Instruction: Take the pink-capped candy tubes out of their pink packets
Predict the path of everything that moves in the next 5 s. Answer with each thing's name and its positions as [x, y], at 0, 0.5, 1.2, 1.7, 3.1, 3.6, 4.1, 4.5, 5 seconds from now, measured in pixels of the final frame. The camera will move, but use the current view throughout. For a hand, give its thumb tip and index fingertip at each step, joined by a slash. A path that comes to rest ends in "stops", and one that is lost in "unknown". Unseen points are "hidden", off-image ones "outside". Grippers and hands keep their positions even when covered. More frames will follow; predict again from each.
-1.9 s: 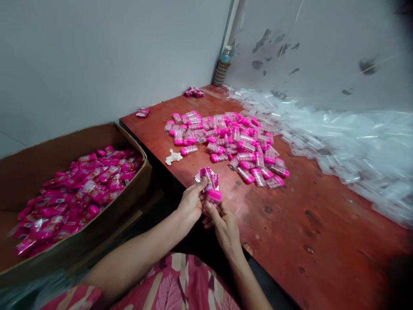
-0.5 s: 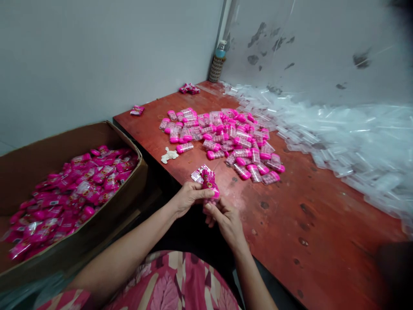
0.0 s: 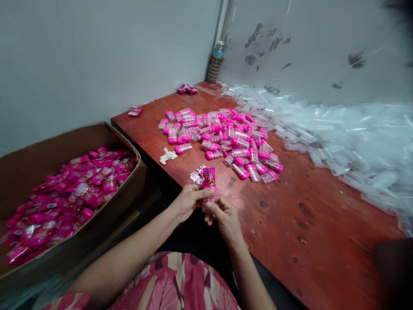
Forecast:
pink-capped candy tube: [240, 171] [240, 171] [240, 171] [240, 171] [230, 176] [211, 188] [203, 189] [204, 193] [191, 184]
pink printed packet: hidden hidden hidden [208, 177] [196, 181] [190, 175] [198, 173] [200, 174] [190, 178]
left hand: [213, 190]/[214, 194] [210, 193]/[211, 201] [162, 172]/[166, 161] [208, 187]/[215, 180] [194, 177]/[194, 179] [187, 173]/[187, 175] [195, 174]/[199, 176] [207, 185]/[208, 189] [196, 190]/[199, 194]
right hand: [208, 202]/[208, 203] [211, 202]/[209, 204] [220, 190]/[220, 193] [219, 184]/[221, 180] [229, 177]/[235, 182] [210, 195]/[210, 194] [202, 198]/[202, 200] [204, 200]/[204, 201] [197, 196]/[201, 194]

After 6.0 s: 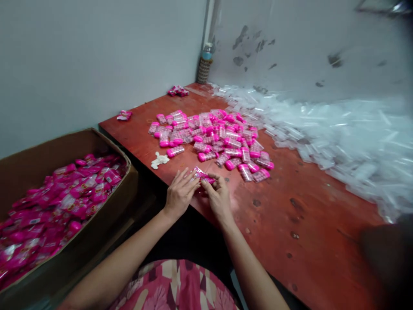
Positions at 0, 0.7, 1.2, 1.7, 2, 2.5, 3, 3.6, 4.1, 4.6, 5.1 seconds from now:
pink-capped candy tube: [245, 172] [244, 171] [210, 199] [204, 196] [204, 195] [227, 183] [223, 193] [210, 201] [212, 200] [208, 202] [207, 199]
pink printed packet: [205, 179] [194, 185] [192, 178] [197, 177] [195, 179] [205, 186] [192, 186] [201, 186] [199, 185] [199, 184] [203, 181]
left hand: [198, 187]/[199, 176] [194, 183]/[194, 185] [190, 177]/[191, 178] [198, 181]/[198, 186] [199, 183]/[198, 191] [208, 192]/[209, 200] [194, 182]/[195, 184] [197, 183]/[200, 184] [195, 185]/[197, 184] [196, 182]/[198, 184] [202, 186]/[205, 188]
right hand: [206, 181]/[209, 176] [242, 173]/[249, 172] [211, 202]/[210, 210] [203, 200]/[202, 206] [201, 201]/[202, 206] [214, 186]/[217, 190] [213, 198]/[211, 199] [206, 208]/[204, 209] [208, 206]/[205, 209] [204, 208]/[202, 212] [204, 206]/[201, 208]

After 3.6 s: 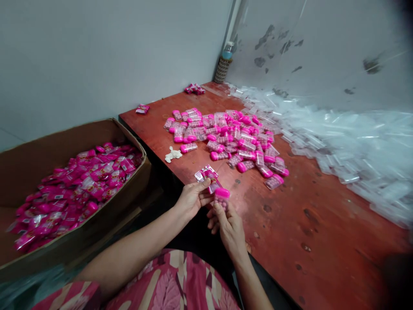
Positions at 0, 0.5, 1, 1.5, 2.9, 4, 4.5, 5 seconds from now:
pink-capped candy tube: [274, 181] [274, 181] [274, 181] [274, 181] [274, 181] hidden [246, 191] [217, 194]
pink printed packet: hidden hidden hidden hidden hidden [218, 186] [210, 179] [211, 175]
left hand: [210, 179]/[212, 181] [207, 181]/[209, 181] [209, 179]/[209, 180] [215, 182]/[217, 185] [191, 171]/[191, 161] [220, 188]/[219, 190] [208, 176]/[208, 178] [215, 178]/[213, 182]
right hand: [217, 204]/[214, 206] [219, 203]/[215, 206] [215, 205]/[212, 209] [215, 202]/[211, 205] [219, 192]/[217, 193] [264, 174]/[269, 180] [244, 195]/[241, 196] [215, 201]/[215, 201]

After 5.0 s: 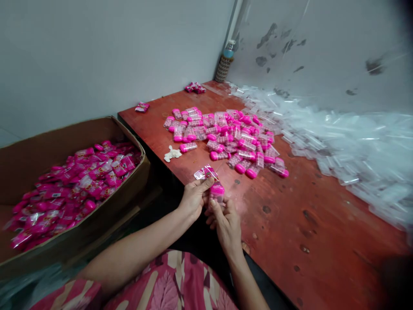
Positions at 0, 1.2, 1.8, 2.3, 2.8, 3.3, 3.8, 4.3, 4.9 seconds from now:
pink-capped candy tube: [217, 195] [215, 193] [208, 191] hidden hidden hidden hidden hidden hidden
pink printed packet: [211, 176] [213, 179] [206, 185] hidden hidden hidden hidden hidden hidden
pink-capped candy tube: [253, 171] [253, 171] [253, 171] [253, 171] [253, 171] [256, 171] [251, 180] [218, 197] [218, 197]
pink printed packet: hidden hidden hidden hidden [216, 182] [213, 186] [204, 178] [213, 178] [220, 179]
left hand: [214, 178]/[213, 183] [218, 188]/[217, 193] [209, 193]/[209, 200] [205, 177]/[206, 168] [212, 185]/[214, 174] [214, 186]/[213, 189] [204, 174]/[203, 175] [215, 178]/[214, 183] [222, 189]/[221, 193]
right hand: [214, 202]/[214, 202] [212, 202]/[215, 205] [213, 200]/[214, 200] [217, 195]/[215, 196] [220, 180]/[224, 176] [255, 174]/[247, 168] [247, 186]/[245, 185] [218, 201]/[214, 203] [220, 202]/[214, 204]

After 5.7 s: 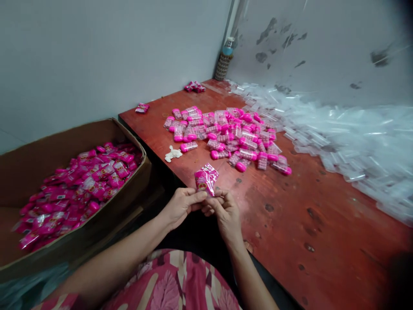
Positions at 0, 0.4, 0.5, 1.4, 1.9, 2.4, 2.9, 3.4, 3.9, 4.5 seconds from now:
pink-capped candy tube: [243, 164] [243, 164] [243, 164] [243, 164] [243, 165] [247, 176] [223, 199] [221, 194] [222, 189] [172, 162]
pink printed packet: hidden hidden hidden [214, 178] [211, 181] [203, 178] [213, 178] [217, 177] [222, 180] [168, 159]
left hand: [202, 190]/[203, 194] [202, 176]/[201, 165] [206, 178]/[208, 170] [209, 179]/[212, 170] [211, 180]/[210, 183] [203, 173]/[203, 176] [211, 176]/[210, 177] [221, 181]/[218, 188] [226, 191]/[224, 199] [178, 171]/[183, 171]
right hand: [212, 198]/[216, 195] [218, 194]/[217, 196] [219, 194]/[217, 195] [219, 175]/[222, 170] [242, 165]/[237, 161] [249, 179]/[247, 175] [222, 201]/[221, 199] [220, 198]/[219, 201] [221, 198]/[220, 201] [219, 194]/[222, 190]

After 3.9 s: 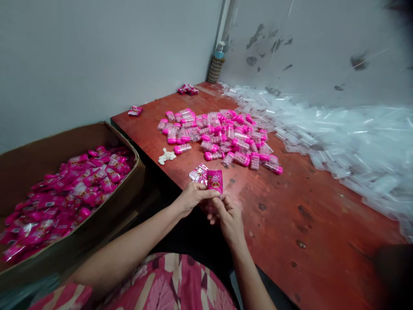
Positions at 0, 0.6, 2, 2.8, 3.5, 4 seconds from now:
pink-capped candy tube: [215, 190] [163, 164] hidden hidden hidden hidden
pink printed packet: [215, 181] [160, 162] hidden hidden hidden hidden
pink-capped candy tube: hidden hidden hidden [254, 184] [217, 194] [217, 193]
pink printed packet: hidden hidden [210, 187] [207, 178] [208, 178] [215, 177]
pink-capped candy tube: [273, 167] [273, 167] [270, 158] [266, 176] [262, 196] [262, 196]
left hand: [218, 192]/[217, 200] [169, 174]/[175, 173] [211, 189]/[211, 192] [205, 175]/[205, 177] [211, 178]/[211, 184] [218, 187]/[217, 193]
right hand: [214, 199]/[213, 202] [212, 195]/[215, 191] [260, 160]/[259, 161] [255, 187]/[254, 185] [216, 198]/[217, 197] [217, 197]/[215, 200]

